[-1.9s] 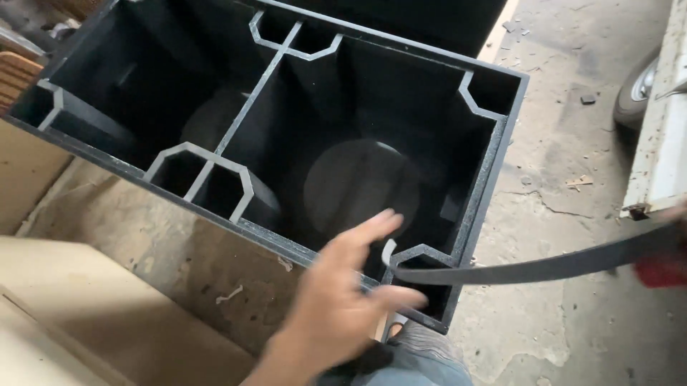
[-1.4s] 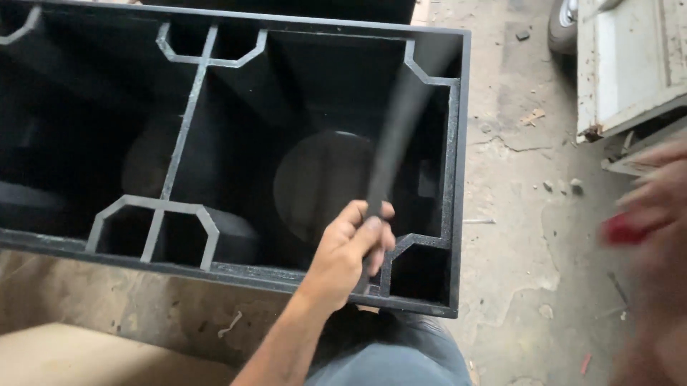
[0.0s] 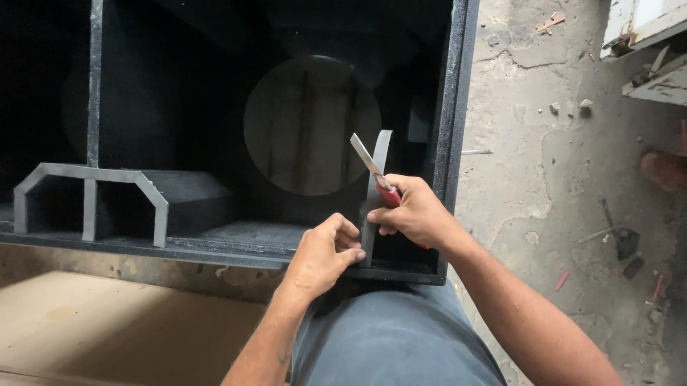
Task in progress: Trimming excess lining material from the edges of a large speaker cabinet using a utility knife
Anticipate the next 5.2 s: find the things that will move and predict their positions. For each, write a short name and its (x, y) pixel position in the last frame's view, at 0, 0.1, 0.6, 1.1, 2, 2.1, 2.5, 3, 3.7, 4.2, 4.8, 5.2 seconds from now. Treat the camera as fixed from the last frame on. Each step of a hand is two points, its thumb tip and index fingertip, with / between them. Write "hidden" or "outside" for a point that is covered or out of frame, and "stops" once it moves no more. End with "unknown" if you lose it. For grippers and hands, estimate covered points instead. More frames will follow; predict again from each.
red utility knife: (386, 190) (385, 190) (387, 190) (391, 191) (390, 191) (392, 191) (390, 189) (413, 232) (402, 221) (412, 223) (430, 189) (429, 199)
gray foam lining strip: (375, 188) (373, 188) (372, 191) (372, 185) (375, 180) (375, 181) (373, 178) (369, 172) (373, 163) (366, 159) (427, 137) (447, 135)
left hand: (358, 258)/(358, 237) (357, 257)/(359, 238) (356, 256)/(354, 238) (350, 251)/(346, 241) (355, 260)/(351, 241) (355, 255)/(349, 237) (356, 233)/(351, 221) (365, 200)/(359, 204) (368, 199)/(364, 204) (363, 190)/(358, 196) (377, 212)/(390, 197) (366, 229)/(363, 218)
right hand: (370, 216)/(374, 207) (370, 217)/(375, 208) (371, 217)/(371, 205) (375, 219)/(376, 206) (372, 217)/(371, 204) (373, 216)/(374, 205) (372, 209)/(376, 205) (416, 241)/(410, 225) (401, 212)/(400, 218) (415, 213)/(414, 221) (394, 196)/(405, 177) (398, 205)/(416, 211)

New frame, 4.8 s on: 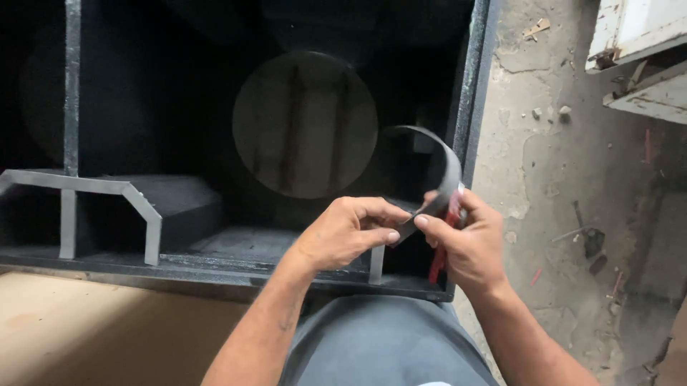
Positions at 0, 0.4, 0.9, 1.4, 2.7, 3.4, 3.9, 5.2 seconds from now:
red utility knife: (453, 214) (447, 221) (442, 225) (439, 223) (437, 214) (429, 223) (433, 263) (410, 270)
gray foam lining strip: (452, 161) (467, 157) (451, 145) (450, 141) (452, 145) (450, 148) (443, 153) (443, 157)
left hand: (397, 236)/(410, 220) (380, 248)/(376, 236) (371, 244)/(353, 241) (370, 242)/(355, 237) (389, 249)/(371, 238) (387, 242)/(373, 240) (370, 245)/(367, 254) (367, 245)/(366, 258)
right hand: (416, 220)/(426, 199) (414, 225)/(433, 233) (410, 224)/(425, 230) (409, 221)/(419, 221) (407, 220)/(438, 213) (395, 235)/(442, 214) (430, 281)/(437, 246) (440, 286)/(411, 268)

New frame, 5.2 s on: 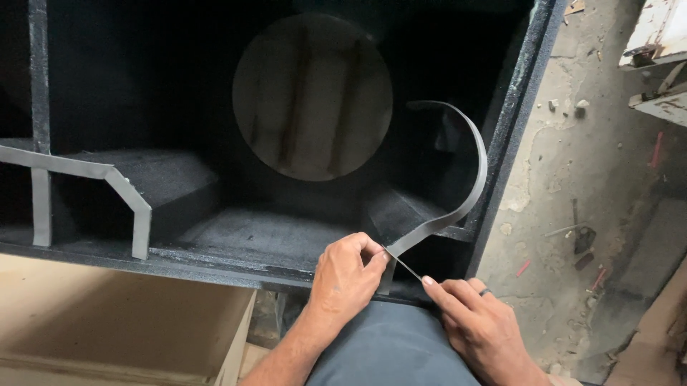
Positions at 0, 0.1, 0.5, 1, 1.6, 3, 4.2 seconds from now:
red utility knife: (425, 282) (418, 276) (433, 286) (443, 294) (405, 251) (418, 235) (418, 239)
left hand: (382, 254)/(381, 267) (384, 253)/(380, 268) (384, 255)/(383, 261) (329, 257)/(332, 253) (366, 274)/(364, 268) (389, 249)/(386, 250) (263, 348)/(260, 353)
right hand: (455, 301)/(427, 281) (450, 296)/(423, 276) (466, 305)/(436, 285) (476, 327)/(447, 296) (405, 257)/(411, 253) (421, 246)/(435, 251) (411, 251)/(428, 257)

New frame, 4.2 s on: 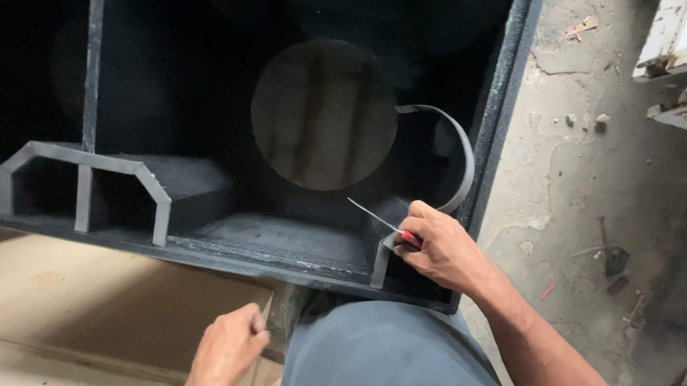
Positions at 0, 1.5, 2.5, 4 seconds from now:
red utility knife: (405, 235) (465, 257) (454, 255) (475, 270)
gray foam lining strip: (469, 161) (467, 158) (469, 159) (384, 200)
right hand: (399, 246)/(414, 251) (454, 273)/(448, 248) (455, 274)/(457, 243) (436, 278)/(440, 286)

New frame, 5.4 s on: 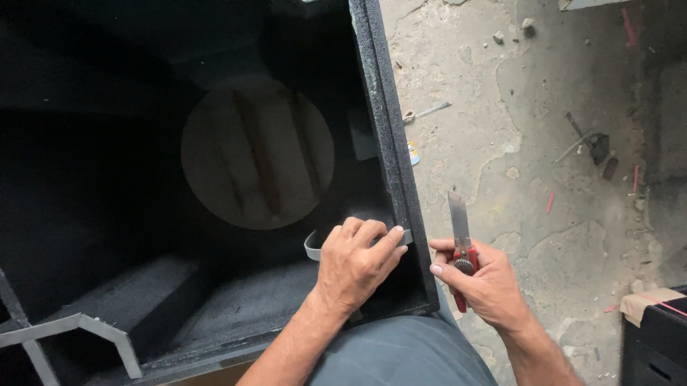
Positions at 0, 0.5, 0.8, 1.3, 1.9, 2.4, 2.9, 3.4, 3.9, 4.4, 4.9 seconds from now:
red utility knife: (464, 255) (458, 260) (422, 292) (422, 299) (412, 303) (409, 301) (418, 284) (397, 280) (391, 278) (383, 267) (396, 286)
gray foam lining strip: (333, 251) (325, 252) (318, 252) (326, 254) (328, 248) (327, 247) (325, 247) (328, 247) (329, 246) (332, 248) (333, 251)
left hand: (399, 238)/(394, 233) (401, 236)/(396, 230) (397, 237)/(396, 229) (362, 256)/(353, 249) (359, 244)/(348, 251) (361, 245)/(346, 249) (355, 246)/(346, 247) (357, 247)/(344, 252) (356, 246)/(345, 252) (359, 247)/(348, 254) (360, 249)/(349, 258)
right hand: (435, 266)/(430, 246) (432, 272)/(429, 257) (424, 305)/(430, 303) (423, 314)/(435, 310) (415, 314)/(426, 308) (415, 312)/(418, 305) (423, 311)/(420, 274) (407, 302)/(396, 277) (402, 301)/(391, 274) (394, 287)/(383, 264) (410, 310)/(397, 284)

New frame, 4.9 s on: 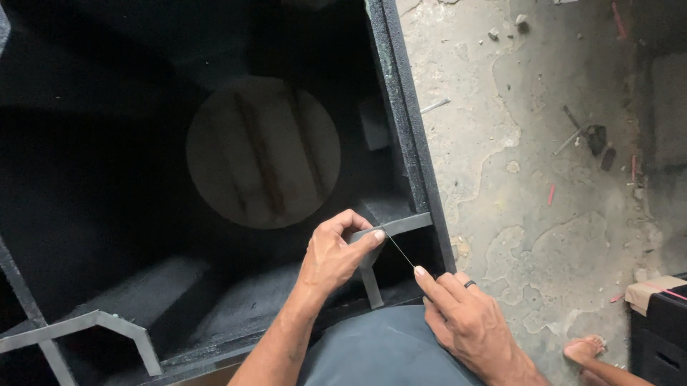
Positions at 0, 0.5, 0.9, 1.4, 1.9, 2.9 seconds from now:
red utility knife: (416, 270) (438, 260) (406, 223) (416, 219) (418, 226) (400, 209)
gray foam lining strip: (354, 237) (359, 240) (346, 236) (321, 262) (363, 297) (322, 291)
left hand: (382, 233)/(370, 243) (376, 244)/(377, 219) (378, 236)/(379, 227) (377, 233)/(380, 236) (370, 285)/(369, 287) (338, 284)/(339, 278)
right hand: (432, 294)/(418, 268) (421, 280)/(430, 250) (393, 232)/(404, 224) (405, 227)/(417, 223) (398, 238)/(413, 228) (377, 229)/(408, 212)

